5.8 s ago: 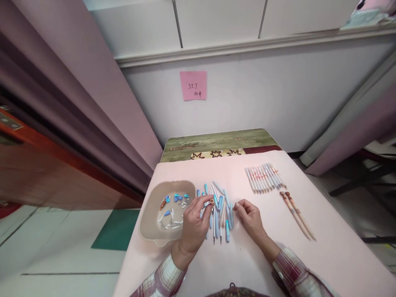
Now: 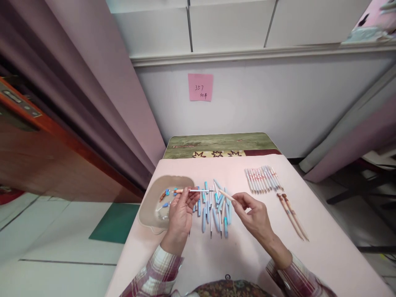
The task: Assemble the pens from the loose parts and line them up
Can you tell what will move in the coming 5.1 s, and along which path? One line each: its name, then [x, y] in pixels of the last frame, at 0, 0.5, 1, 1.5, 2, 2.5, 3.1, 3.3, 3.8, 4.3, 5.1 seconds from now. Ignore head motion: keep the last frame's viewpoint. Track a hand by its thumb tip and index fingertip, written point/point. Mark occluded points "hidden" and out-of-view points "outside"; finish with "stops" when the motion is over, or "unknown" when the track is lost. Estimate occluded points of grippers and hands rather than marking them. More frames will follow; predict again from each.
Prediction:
beige and brown upper pen barrel: [179, 191] [184, 190] [193, 192] [202, 195] [204, 195] [204, 194] [201, 193] [203, 193] [205, 192] [208, 191] [211, 194]
white ink refill: [201, 191] [204, 192] [209, 196] hidden hidden hidden hidden hidden hidden hidden hidden
beige lower pen barrel: [228, 196] [229, 197] [229, 201] [225, 201] [225, 202] [223, 202] [222, 200] [224, 202] [224, 202] [223, 205] [221, 212]
left hand: [188, 188]/[190, 189] [191, 188]/[194, 189] [202, 190]/[202, 191] [212, 195]/[211, 196] [212, 195]/[213, 197] [215, 194]/[216, 196] [213, 193]/[215, 196] [212, 193]/[215, 196] [215, 197]/[215, 197] [217, 198]/[217, 198] [219, 200]/[220, 203]
right hand: [234, 202]/[234, 203] [237, 201]/[235, 201] [233, 204]/[229, 203] [232, 205]/[232, 202] [231, 206]/[232, 204] [233, 203]/[232, 211] [231, 206]/[231, 208] [229, 207]/[231, 208] [231, 208]/[232, 207] [229, 208]/[227, 221] [224, 214]/[222, 221]

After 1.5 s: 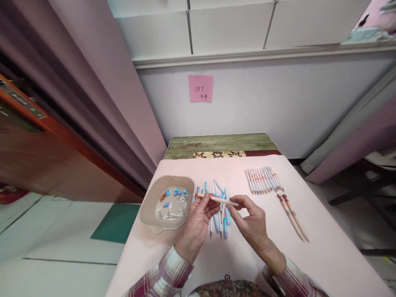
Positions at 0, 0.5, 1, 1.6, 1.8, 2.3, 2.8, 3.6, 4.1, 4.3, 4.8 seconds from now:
beige and brown upper pen barrel: [202, 196] [204, 195] [203, 195] [201, 193] [202, 193] [205, 192] [208, 191] [211, 194] [212, 194] [216, 195] [225, 191]
beige lower pen barrel: [224, 201] [225, 202] [222, 202] [221, 201] [223, 202] [223, 202] [222, 205] [221, 212] [222, 214] [223, 216] [230, 213]
small brown pen cap: [163, 196] [163, 196] [163, 196] [163, 196] [163, 196] [163, 196] [163, 196] [163, 196] [163, 196] [163, 196] [178, 195]
left hand: [211, 195]/[210, 196] [211, 195]/[212, 197] [214, 194]/[215, 197] [212, 194]/[214, 196] [212, 193]/[214, 196] [214, 197]/[214, 197] [216, 198]/[216, 198] [218, 200]/[220, 203] [220, 202]/[220, 204] [223, 204]/[225, 206] [173, 191]/[173, 191]
right hand: [231, 205]/[231, 202] [230, 206]/[232, 204] [232, 203]/[232, 212] [230, 206]/[230, 208] [229, 207]/[230, 208] [230, 208]/[231, 207] [228, 208]/[226, 221] [223, 214]/[221, 221] [222, 219]/[222, 217] [223, 219]/[223, 221] [228, 212]/[227, 216]

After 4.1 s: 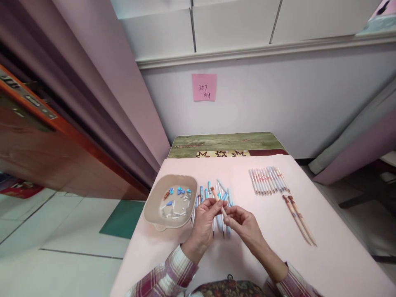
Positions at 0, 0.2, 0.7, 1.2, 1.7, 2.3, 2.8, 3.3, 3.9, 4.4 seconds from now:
beige and brown upper pen barrel: [215, 194] [218, 195] [227, 191] [225, 192] [219, 199] [219, 201] [222, 204] [276, 200] [287, 202] [287, 205]
beige lower pen barrel: [224, 214] [226, 216] [233, 213] [232, 214] [227, 215] [228, 217] [231, 218] [286, 218] [295, 219] [299, 230]
small brown pen cap: [166, 195] [166, 195] [182, 193] [198, 192] [213, 191] [215, 194] [218, 199] [273, 192] [284, 195] [283, 199]
left hand: [223, 202]/[223, 204] [226, 204]/[227, 206] [176, 190]/[176, 190] unknown
right hand: [224, 219]/[224, 217] [225, 219]/[226, 221] [231, 212]/[230, 216] [230, 214]/[230, 219] [229, 222]/[226, 223] [229, 225]/[228, 227] [232, 222]/[234, 226] [288, 222]/[287, 223] [298, 224]/[299, 225] [259, 217]/[259, 221]

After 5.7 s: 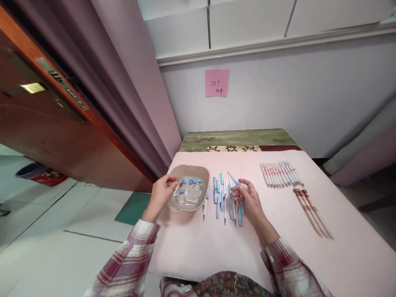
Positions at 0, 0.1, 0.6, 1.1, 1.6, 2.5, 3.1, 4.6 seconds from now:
small clear plastic plunger: [177, 187] [177, 188] hidden hidden hidden [228, 183] [232, 185] [227, 185]
left hand: [177, 182]/[177, 181] [177, 183]/[177, 181] [178, 190]/[180, 191] unknown
right hand: [240, 187]/[240, 182] [242, 185]/[242, 182] [240, 186]/[240, 185] [239, 186]/[236, 183] [238, 186]/[236, 183] [236, 189]/[235, 190] [236, 189]/[235, 189] [237, 193]/[235, 196]

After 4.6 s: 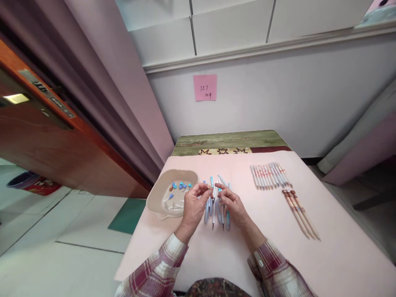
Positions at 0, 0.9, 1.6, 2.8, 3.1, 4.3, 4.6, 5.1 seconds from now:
beige and brown upper pen barrel: [217, 191] [213, 194] [215, 197] [214, 197] [214, 196] [209, 217] [203, 214] [207, 215]
left hand: [212, 190]/[210, 189] [208, 188]/[205, 188] [213, 192]/[210, 189] [214, 194]/[209, 192] [214, 196]/[210, 194] [209, 219]/[209, 212] [202, 214]/[203, 208] [207, 218]/[208, 209]
right hand: [221, 198]/[220, 201] [222, 195]/[219, 200] [220, 199]/[222, 205] [221, 198]/[221, 203] [221, 202]/[222, 208] [226, 214]/[224, 210] [231, 212]/[229, 210] [227, 212]/[225, 212]

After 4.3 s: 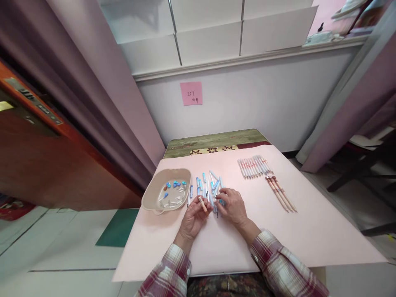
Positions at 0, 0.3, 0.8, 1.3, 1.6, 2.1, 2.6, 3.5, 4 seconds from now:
beige and brown upper pen barrel: [202, 204] [197, 203] [201, 203] [201, 202] [201, 203] [199, 208] [204, 205] [214, 197] [213, 197]
left hand: [203, 205]/[203, 200] [196, 203]/[197, 199] [201, 205]/[201, 199] [201, 205]/[201, 201] [201, 207]/[202, 203] [199, 211]/[199, 207] [204, 208]/[204, 204] [159, 198]/[161, 198] [161, 210]/[164, 207]

